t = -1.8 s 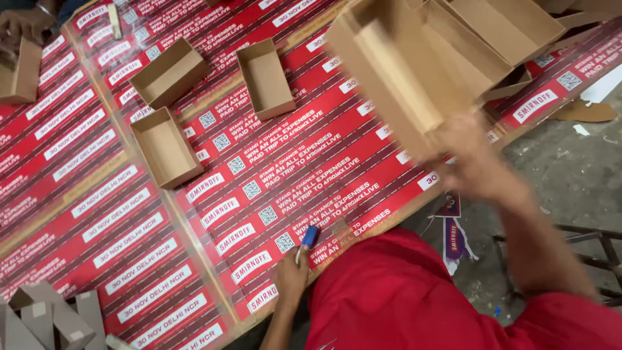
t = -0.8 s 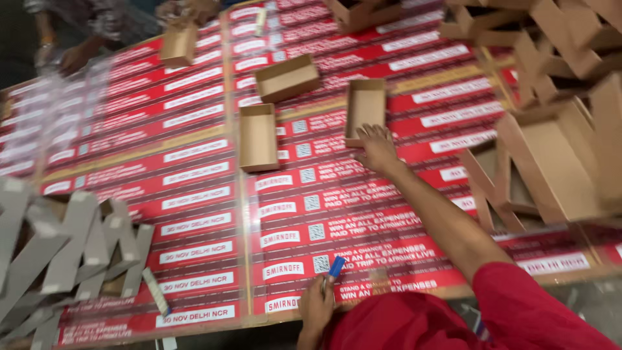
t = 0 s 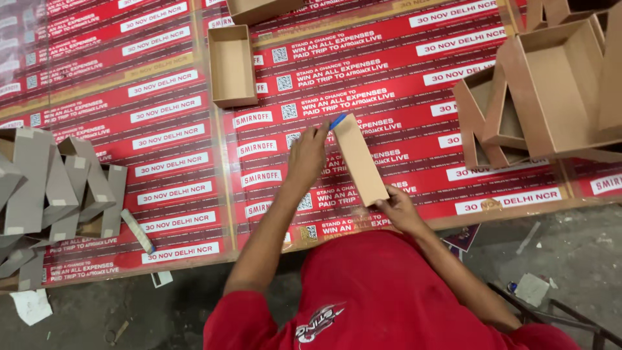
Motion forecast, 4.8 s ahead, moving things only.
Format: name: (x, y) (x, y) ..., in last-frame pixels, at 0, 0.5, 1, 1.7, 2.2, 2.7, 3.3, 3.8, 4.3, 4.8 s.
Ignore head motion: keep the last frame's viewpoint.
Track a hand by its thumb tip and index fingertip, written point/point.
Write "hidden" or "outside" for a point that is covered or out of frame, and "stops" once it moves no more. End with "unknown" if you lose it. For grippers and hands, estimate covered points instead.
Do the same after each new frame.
blue-tipped smoothing tool: (336, 122) (366, 202) (354, 119) (367, 168) (361, 150) (397, 177) (393, 167) (372, 154) (351, 113) (384, 195)
open brown cardboard box: (360, 160) (363, 162) (363, 166) (359, 163) (381, 166) (386, 157) (383, 158) (372, 161) (381, 163) (384, 158)
left hand: (320, 140)/(327, 119) (342, 217)/(359, 201) (334, 131)/(349, 113) (345, 178)/(358, 164) (345, 157)/(356, 150) (377, 175)/(391, 165) (367, 181)/(385, 172) (353, 163)/(362, 159) (336, 120)/(347, 113) (367, 192)/(373, 191)
right hand: (376, 197)/(370, 190) (380, 200)/(373, 192) (373, 204)/(370, 184) (375, 201)/(368, 188) (377, 195)/(381, 177) (387, 185)/(387, 169) (388, 185)/(387, 165) (384, 196)/(380, 180) (382, 202)/(377, 189) (385, 205)/(381, 183)

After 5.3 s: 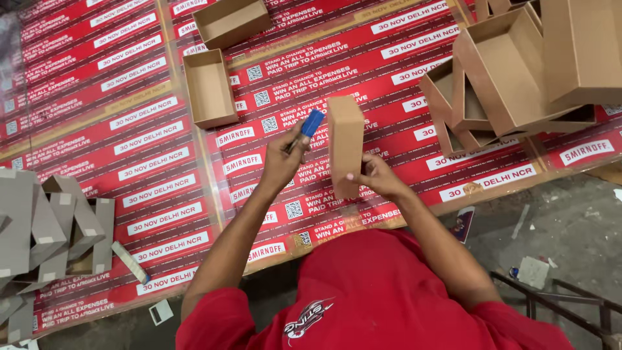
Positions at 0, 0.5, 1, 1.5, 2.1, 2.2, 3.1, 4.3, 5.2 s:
blue-tipped smoothing tool: (312, 123) (348, 176) (354, 196) (329, 183) (305, 124) (329, 159) (348, 177) (337, 137) (301, 159)
open brown cardboard box: (345, 146) (333, 167) (333, 171) (307, 157) (326, 164) (325, 164) (337, 165) (337, 158) (328, 156)
left hand: (309, 143)/(311, 127) (333, 182)/(342, 170) (327, 203)/(345, 185) (317, 188)/(321, 174) (296, 137)/(300, 121) (322, 175)/(324, 165) (339, 186)/(344, 167) (330, 145)/(319, 147) (301, 168)/(296, 145)
right hand: (345, 174)/(341, 157) (331, 200)/(330, 185) (339, 204)/(334, 182) (339, 198)/(331, 188) (342, 195)/(337, 181) (342, 197)/(338, 181) (345, 199)/(343, 185) (353, 198)/(349, 181) (344, 191)/(341, 174)

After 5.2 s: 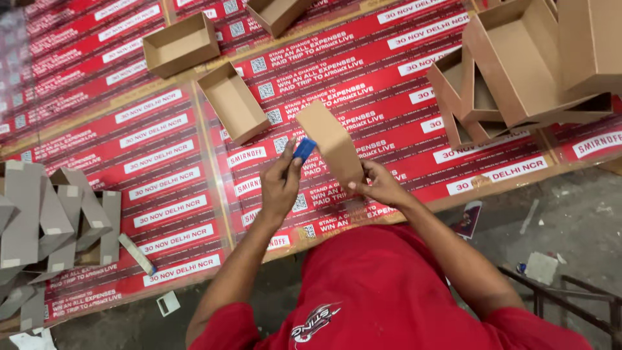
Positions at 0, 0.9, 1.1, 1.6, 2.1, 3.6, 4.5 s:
blue-tipped smoothing tool: (303, 150) (320, 120) (340, 152) (284, 88) (352, 162) (275, 134) (262, 148)
open brown cardboard box: (331, 146) (339, 151) (334, 155) (338, 147) (345, 172) (544, 26) (516, 48)
open brown cardboard box: (233, 103) (233, 103) (233, 103) (233, 103) (233, 103) (233, 103) (264, 140)
left hand: (303, 158)/(299, 135) (315, 136)/(306, 136) (327, 158)/(332, 146) (287, 96)/(285, 101) (340, 167)/(346, 149) (269, 141)/(260, 135) (260, 155)/(254, 146)
right hand: (348, 183)/(345, 165) (349, 176)/(345, 165) (351, 185)/(345, 176) (356, 185)/(353, 174) (349, 201)/(345, 192) (498, 115)/(506, 83) (293, 180)/(297, 177)

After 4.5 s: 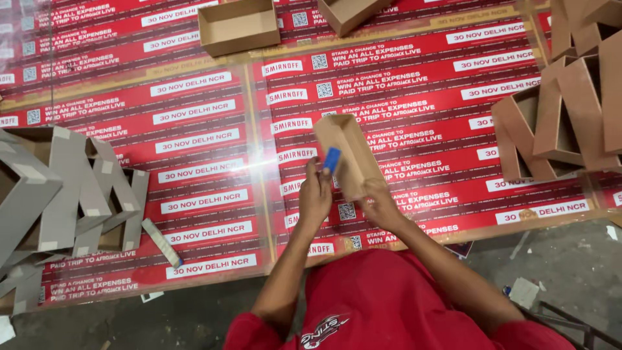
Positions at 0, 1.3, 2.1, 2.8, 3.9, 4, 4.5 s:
blue-tipped smoothing tool: (330, 160) (394, 170) (385, 121) (430, 198) (365, 169) (364, 168) (366, 119)
open brown cardboard box: (350, 157) (382, 193) (381, 176) (399, 176) outside outside outside
left hand: (329, 168)/(319, 156) (374, 188)/(383, 169) (381, 124)/(371, 124) (399, 201)/(418, 193) (360, 173)/(360, 164) (360, 173)/(360, 164) (377, 135)/(362, 124)
right hand: (351, 197)/(352, 193) (390, 218)/(382, 213) (388, 226)/(381, 217) (410, 212)/(406, 198) outside outside outside

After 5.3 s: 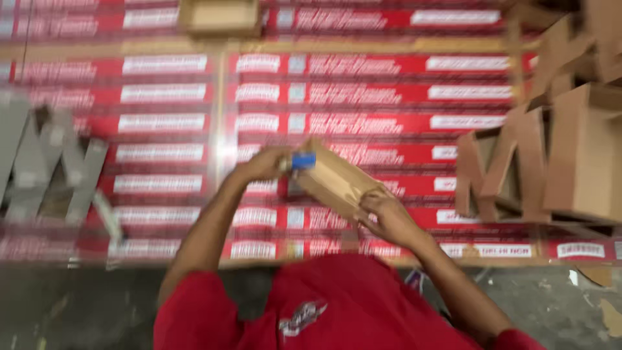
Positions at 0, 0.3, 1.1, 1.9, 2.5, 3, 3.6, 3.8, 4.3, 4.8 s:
blue-tipped smoothing tool: (302, 160) (325, 183) (335, 152) (320, 125) (367, 191) (335, 118) (388, 218) (379, 156) (385, 209) (398, 135)
open brown cardboard box: (340, 183) (327, 175) (347, 163) (345, 161) (358, 162) (355, 186) (370, 183) (369, 186) (371, 171) (375, 175)
left hand: (295, 169)/(301, 148) (310, 186)/(315, 180) (313, 170)/(319, 163) (306, 134)/(317, 125) (354, 192)/(365, 185) (333, 107)/(331, 117) (363, 216)/(381, 207) (368, 155)/(372, 155) (365, 205)/(380, 201) (380, 129)/(392, 128)
right hand: (359, 208)/(361, 191) (352, 213)/(344, 208) (348, 211)/(347, 198) (352, 212)/(351, 194) (357, 207)/(354, 198) (365, 220)/(366, 202) (370, 218)/(369, 209) (372, 217)/(370, 203) (371, 219)/(368, 207) (376, 219)/(382, 199)

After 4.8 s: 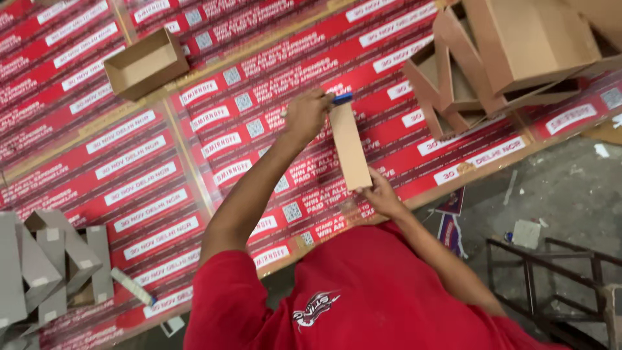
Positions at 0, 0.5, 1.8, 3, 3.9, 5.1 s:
blue-tipped smoothing tool: (340, 99) (357, 183) (299, 173) (260, 167) (280, 138) (300, 196)
open brown cardboard box: (349, 146) (349, 135) (620, 16) hidden hidden hidden
open brown cardboard box: (146, 63) (146, 63) (146, 63) (251, 183) (302, 187) (295, 188)
left hand: (322, 101)/(332, 95) (339, 183)/(345, 181) (298, 182)/(298, 181) (269, 183)/(257, 167) (270, 140)/(269, 136) (288, 201)/(297, 188)
right hand: (355, 185)/(354, 164) (354, 183)/(353, 164) (483, 10)/outside (310, 214)/(303, 197) (327, 207)/(321, 187) (308, 204)/(302, 192)

